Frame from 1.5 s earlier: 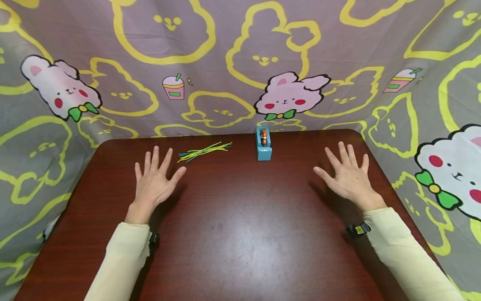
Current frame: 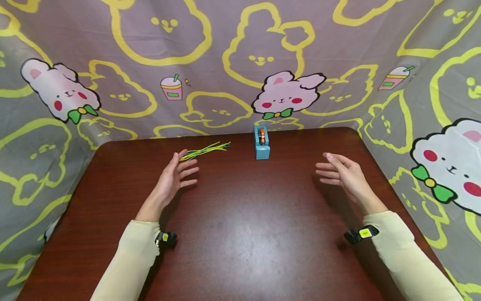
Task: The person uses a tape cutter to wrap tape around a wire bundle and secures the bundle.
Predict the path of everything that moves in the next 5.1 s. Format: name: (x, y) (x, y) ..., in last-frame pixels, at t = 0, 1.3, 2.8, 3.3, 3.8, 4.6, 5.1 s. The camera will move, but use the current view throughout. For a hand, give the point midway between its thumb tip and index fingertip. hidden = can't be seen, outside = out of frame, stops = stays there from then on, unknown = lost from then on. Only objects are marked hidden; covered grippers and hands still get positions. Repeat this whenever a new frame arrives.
left hand: (182, 150) (233, 143) (258, 139) stops
right hand: (325, 156) (297, 151) (272, 144) (265, 146) (264, 147) (262, 145) (262, 141)

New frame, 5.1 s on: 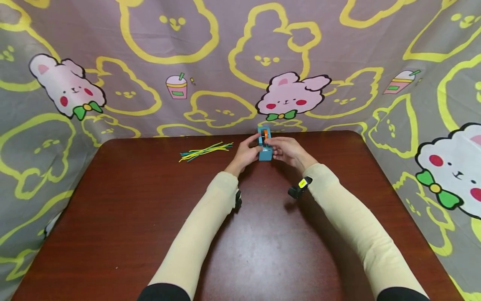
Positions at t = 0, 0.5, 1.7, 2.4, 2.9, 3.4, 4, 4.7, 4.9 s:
strip of clear tape: (266, 144) (266, 145) (266, 147) (266, 148) (267, 149) (267, 150) (268, 151) stops
right hand: (266, 142) (266, 145) (267, 149) (267, 150) (268, 152) (269, 154) (269, 157) (269, 160) (269, 161)

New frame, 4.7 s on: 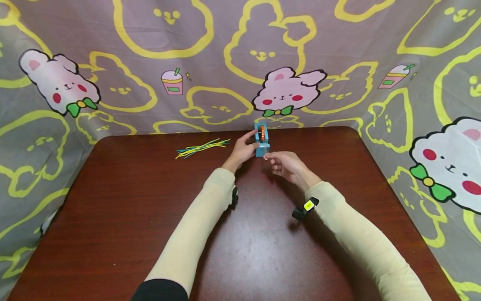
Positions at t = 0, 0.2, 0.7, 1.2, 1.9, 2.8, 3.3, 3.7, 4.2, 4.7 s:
strip of clear tape: (265, 149) (265, 150) (265, 153) (266, 154) (267, 156) (266, 158) (267, 159) stops
right hand: (265, 156) (265, 157) (265, 161) (267, 163) (269, 166) (267, 171) (267, 174) (269, 174) (268, 176) (269, 178)

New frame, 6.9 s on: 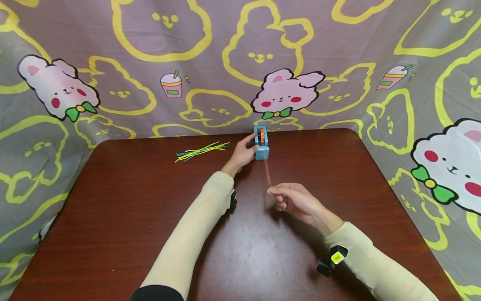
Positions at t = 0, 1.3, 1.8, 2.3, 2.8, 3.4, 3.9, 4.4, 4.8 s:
left hand: (258, 138) (257, 140) (248, 139) (226, 140) (207, 141) (197, 148) (197, 151) stops

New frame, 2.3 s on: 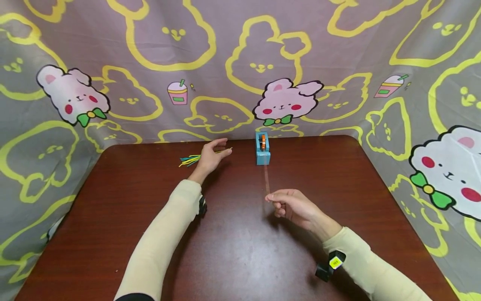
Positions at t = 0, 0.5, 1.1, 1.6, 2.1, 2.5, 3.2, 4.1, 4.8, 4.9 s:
bundle of yellow and green wires: (200, 158) (200, 158) (200, 158) (205, 155) stops
left hand: (229, 145) (210, 146) (201, 153) (200, 155) (201, 156) (202, 157) stops

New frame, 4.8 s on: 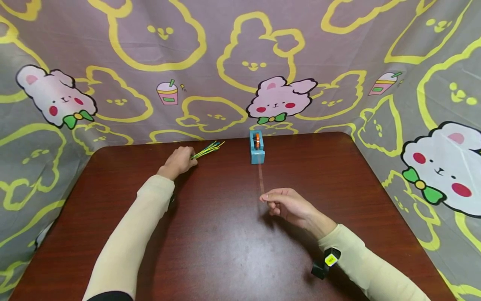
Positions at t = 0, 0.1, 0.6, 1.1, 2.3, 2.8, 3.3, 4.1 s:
bundle of yellow and green wires: (198, 155) (198, 156) (195, 157) (194, 159) (217, 173) (237, 181) (256, 185) (268, 188)
left hand: (194, 161) (194, 161) (191, 162) (190, 163) (213, 178) (234, 183) (251, 189) (262, 195)

